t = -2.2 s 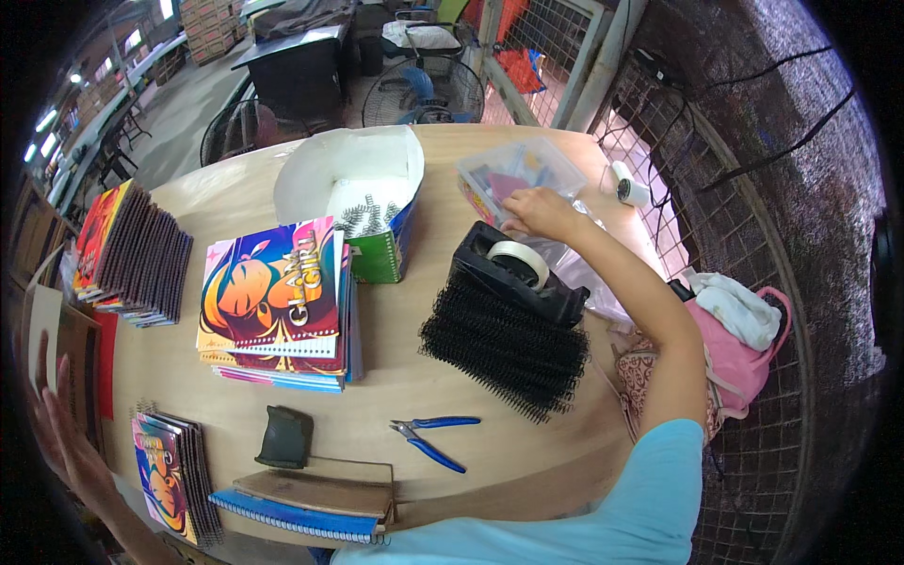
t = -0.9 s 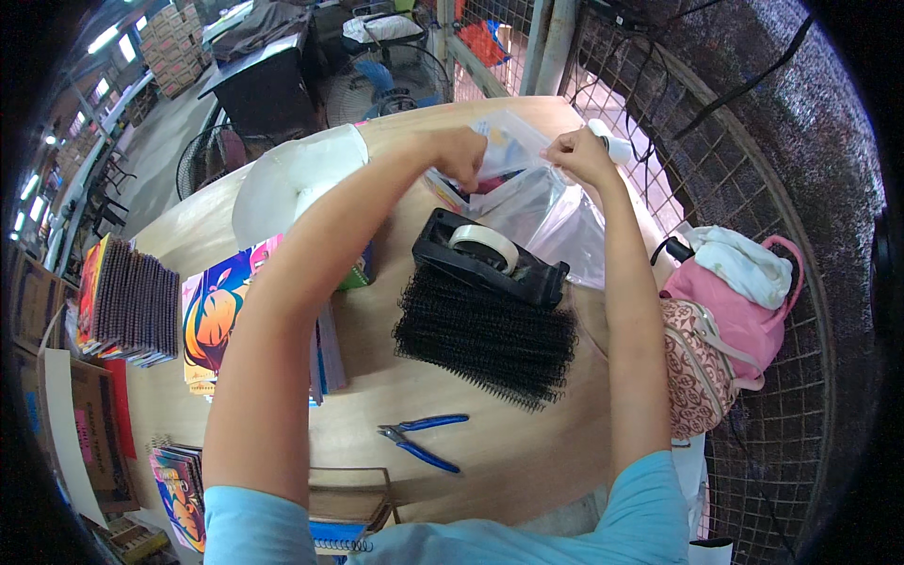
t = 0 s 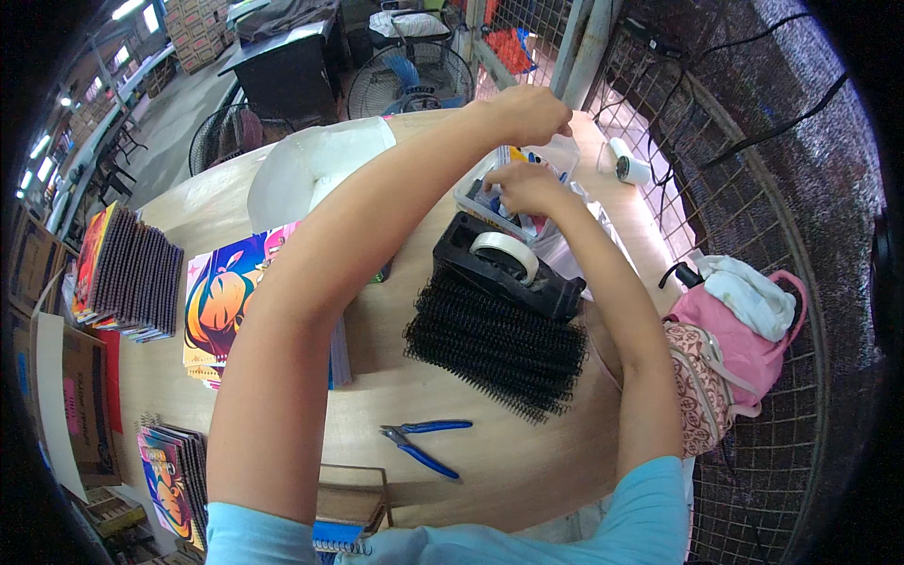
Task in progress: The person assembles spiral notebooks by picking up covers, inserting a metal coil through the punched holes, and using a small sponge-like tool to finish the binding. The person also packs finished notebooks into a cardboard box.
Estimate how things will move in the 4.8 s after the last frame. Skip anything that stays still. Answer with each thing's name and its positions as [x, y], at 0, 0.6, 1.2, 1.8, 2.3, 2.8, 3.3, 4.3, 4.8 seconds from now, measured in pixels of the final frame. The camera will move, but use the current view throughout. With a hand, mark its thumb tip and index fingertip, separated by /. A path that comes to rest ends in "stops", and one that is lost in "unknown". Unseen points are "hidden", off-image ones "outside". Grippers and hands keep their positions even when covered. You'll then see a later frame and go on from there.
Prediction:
clear plastic box with lid: [516, 186] [513, 177] [526, 176] [522, 179] [520, 181] [563, 148] [577, 159] [579, 179] [579, 179]
blue-handled scissors: [494, 201] [537, 163] [634, 262] [599, 273] [599, 273] [599, 273] [599, 273] [224, 218] [240, 306]
colorful Glam Girl notebook: [332, 537] [332, 537] [332, 537] [332, 537] [332, 537] [332, 537] [332, 537] [332, 537] [280, 521]
left hand: [555, 132]/[552, 129] [565, 118]/[562, 115] [533, 217]/[532, 200] [518, 176]/[513, 159] [474, 192]/[460, 190] [537, 151]/[509, 147] unknown
right hand: [496, 202]/[491, 190] [552, 153]/[545, 133] [631, 220]/[625, 215] [571, 163]/[579, 155] [511, 213]/[533, 175] [571, 166]/[576, 164] [605, 207]/[605, 196] [273, 215]/[203, 155] [332, 393]/[342, 377]

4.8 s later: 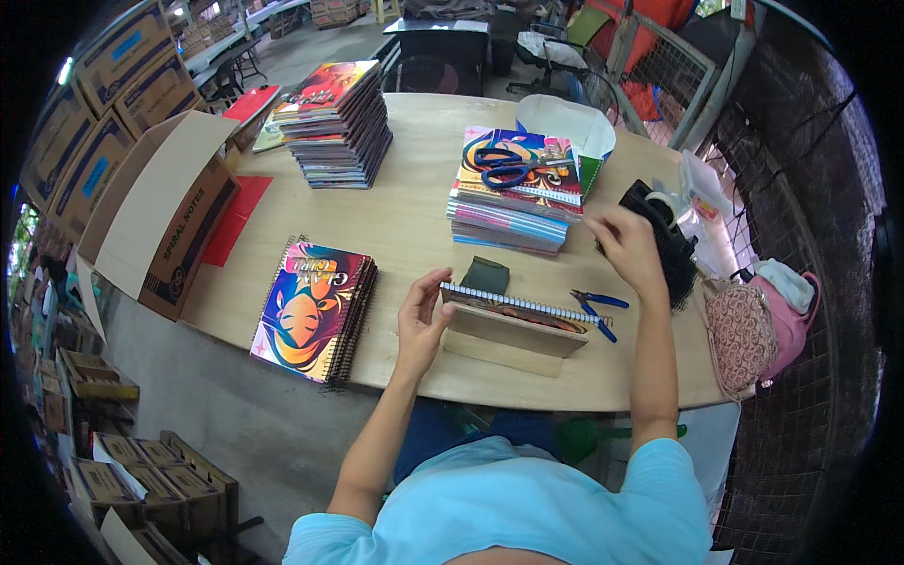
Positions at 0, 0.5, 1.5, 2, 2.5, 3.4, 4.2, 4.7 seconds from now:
blue-handled cutting pliers: [596, 307] [613, 293] [465, 267] [548, 287] [606, 302] stops
colorful Glam Girl notebook: [516, 309] [525, 310] [529, 305] [559, 301] [314, 298] [328, 278] [307, 297] [307, 297]
left hand: [455, 305]/[442, 273] [467, 287]/[455, 261] [476, 290]/[454, 242] [513, 293]/[537, 266] [261, 279]/[259, 279] [248, 308]/[275, 292] [248, 403]/[195, 371] [470, 153]/[460, 158]
right hand: [589, 227]/[590, 224] [608, 300]/[616, 278] [496, 270]/[487, 254] [595, 296]/[603, 279] [543, 344]/[545, 320] [380, 210]/[372, 228] [549, 338]/[558, 290] [553, 217]/[552, 181]

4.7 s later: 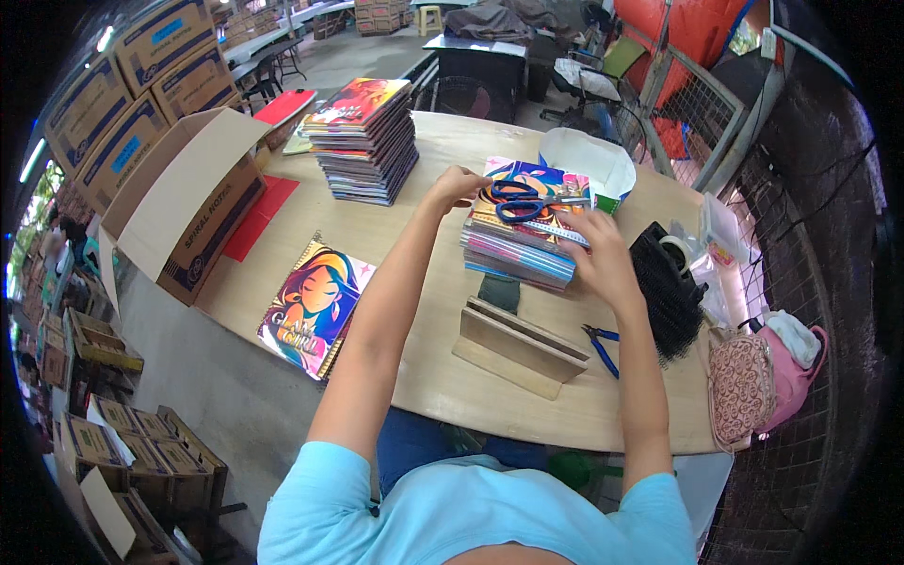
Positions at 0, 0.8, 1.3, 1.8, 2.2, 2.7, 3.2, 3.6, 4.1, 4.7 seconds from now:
colorful Glam Girl notebook: [531, 202] [479, 185] [472, 250] [454, 279] [461, 288] [452, 285] [536, 329] [531, 323] [510, 330] [514, 339]
left hand: [489, 181]/[479, 185] [492, 121]/[522, 107] [422, 271]/[415, 250] [430, 283]/[425, 269] [438, 297]/[429, 272] [435, 294]/[427, 269] [483, 330]/[476, 287] [479, 291]/[479, 267] [460, 299]/[456, 278] [564, 367]/[575, 338]
right hand: [560, 254]/[563, 219] [516, 143]/[541, 55] [520, 272]/[530, 257] [518, 303]/[524, 287] [532, 317]/[534, 301] [520, 312]/[522, 297] [572, 365]/[588, 341] [595, 334]/[594, 310] [641, 297]/[658, 278] [695, 247]/[695, 234]

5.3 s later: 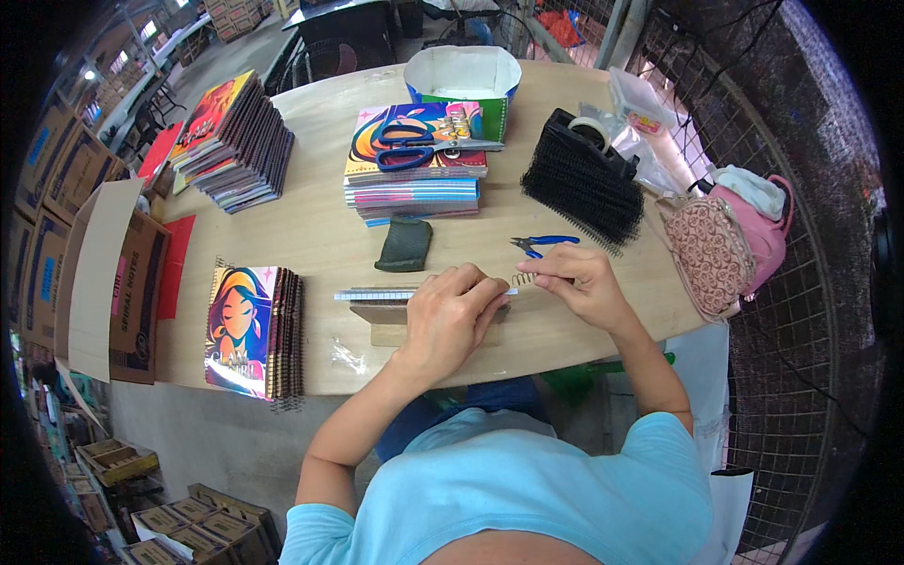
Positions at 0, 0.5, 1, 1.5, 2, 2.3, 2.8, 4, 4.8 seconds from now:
dark green rubber pad: [404, 244] [404, 244] [404, 244] [404, 244] [404, 244] [404, 244] [409, 255] [480, 274] [475, 261]
colorful Glam Girl notebook: [417, 295] [415, 293] [418, 299] [416, 301] [417, 294] [415, 301] [410, 296] [430, 293] [460, 282]
black metal spiral coil: [558, 277] [560, 290] [560, 288] [566, 292] [562, 290] [547, 307] [536, 301] [555, 302] [536, 285]
left hand: [502, 300]/[501, 289] [500, 291]/[500, 284] [495, 313]/[498, 305] [498, 315]/[498, 305] [493, 302]/[497, 276] [510, 315]/[510, 292] [515, 313]/[501, 298] [471, 308]/[451, 278] [452, 284]/[409, 267]
right hand: [539, 283]/[526, 271] [529, 296]/[521, 277] [535, 293]/[527, 285] [528, 314]/[524, 301] [515, 306]/[520, 289] [504, 267]/[499, 225] [418, 277]/[401, 250] [495, 282]/[473, 276] [485, 258]/[472, 250]

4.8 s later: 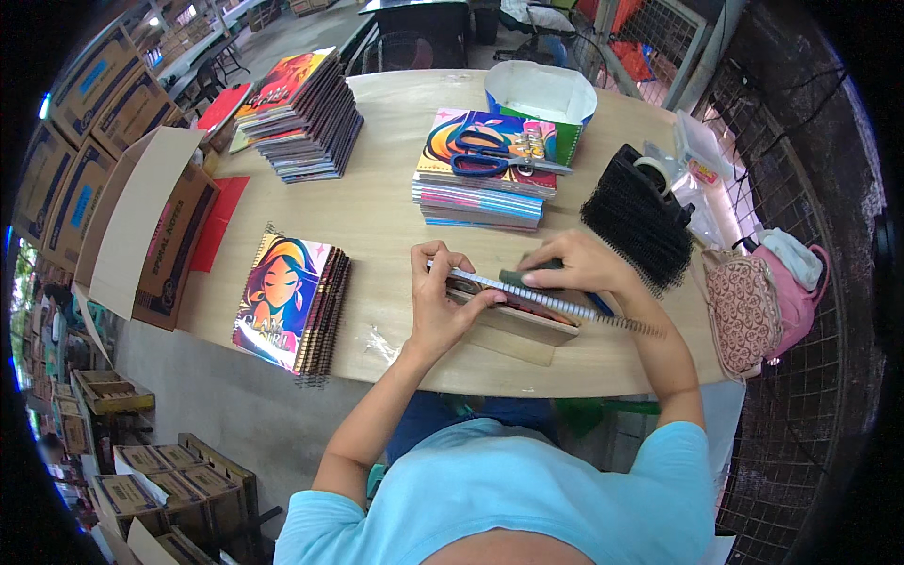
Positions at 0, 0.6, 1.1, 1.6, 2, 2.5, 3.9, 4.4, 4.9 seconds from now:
blue-handled cutting pliers: [599, 302] [599, 302] [599, 302] [599, 302] [581, 275] [396, 281] [587, 279] stops
dark green rubber pad: [528, 278] [501, 271] [489, 260] [477, 253] stops
colorful Glam Girl notebook: [511, 295] [511, 295] [509, 292] [511, 296] [515, 296] [516, 298] [290, 299] [278, 298] [278, 298]
colorful Glam Girl notebook: [487, 148] [487, 148] [487, 148] [487, 148] [487, 148] [487, 148] [487, 148] [476, 143] [431, 145]
black metal spiral coil: [582, 312] [550, 302] [532, 291] [526, 294] [522, 289] [525, 293] hidden hidden hidden
left hand: [503, 296]/[466, 272] [485, 287]/[453, 261] [451, 275]/[434, 257] [453, 278]/[433, 247] [455, 270]/[450, 254] [457, 272]/[442, 227] [333, 229]/[328, 219] [433, 143]/[420, 147] [391, 86]/[406, 54]
right hand: [540, 277]/[527, 267] [508, 265]/[497, 260] [487, 263]/[491, 253] [486, 260]/[485, 232] [589, 287]/[595, 257] [482, 249]/[450, 231] [596, 253]/[607, 224] [475, 166]/[469, 132] [447, 137]/[438, 47]

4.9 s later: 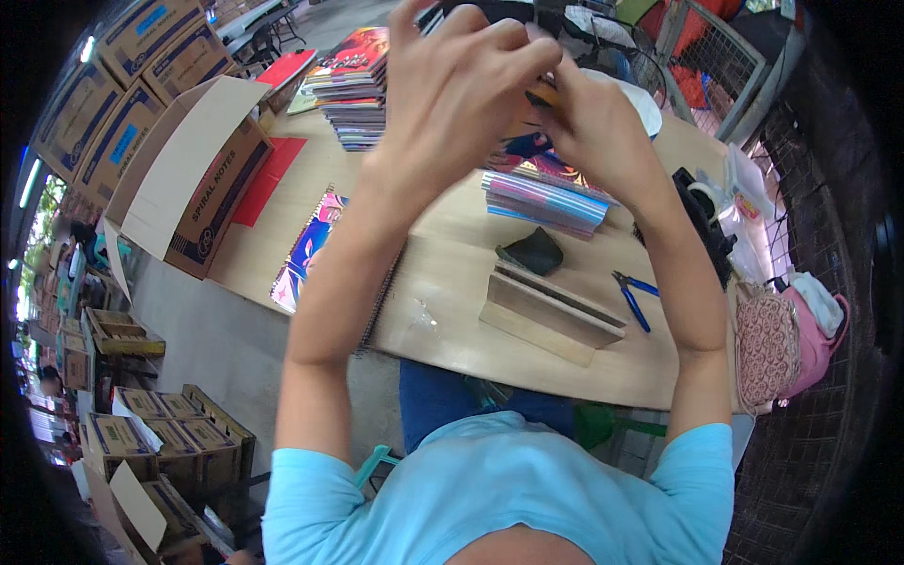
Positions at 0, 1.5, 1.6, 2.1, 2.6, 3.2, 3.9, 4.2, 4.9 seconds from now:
dark green rubber pad: [531, 253] [531, 253] [531, 253] [531, 253] [531, 253] [531, 253] [531, 253] [531, 253] [594, 280]
colorful Glam Girl notebook: [525, 134] [563, 294] [541, 289] [558, 294] [527, 293] [529, 306] [529, 299] [529, 303] [529, 308]
black metal spiral coil: hidden hidden hidden hidden [693, 273] [660, 318] [641, 338] [634, 346] [630, 359]
left hand: [500, 70]/[521, 44] [510, 292]/[500, 251] [496, 288]/[481, 251] [550, 315]/[545, 266] [596, 312]/[602, 300] [583, 340]/[600, 329] [593, 333]/[603, 309] [604, 349]/[604, 337] [601, 353]/[596, 332]
right hand: [539, 130]/[542, 44] [611, 332]/[622, 300] [614, 317]/[620, 284] [680, 218]/[684, 209] [687, 251]/[677, 222] [617, 343]/[618, 335] [606, 340]/[613, 321] [568, 252]/[584, 248] [587, 305]/[576, 279]

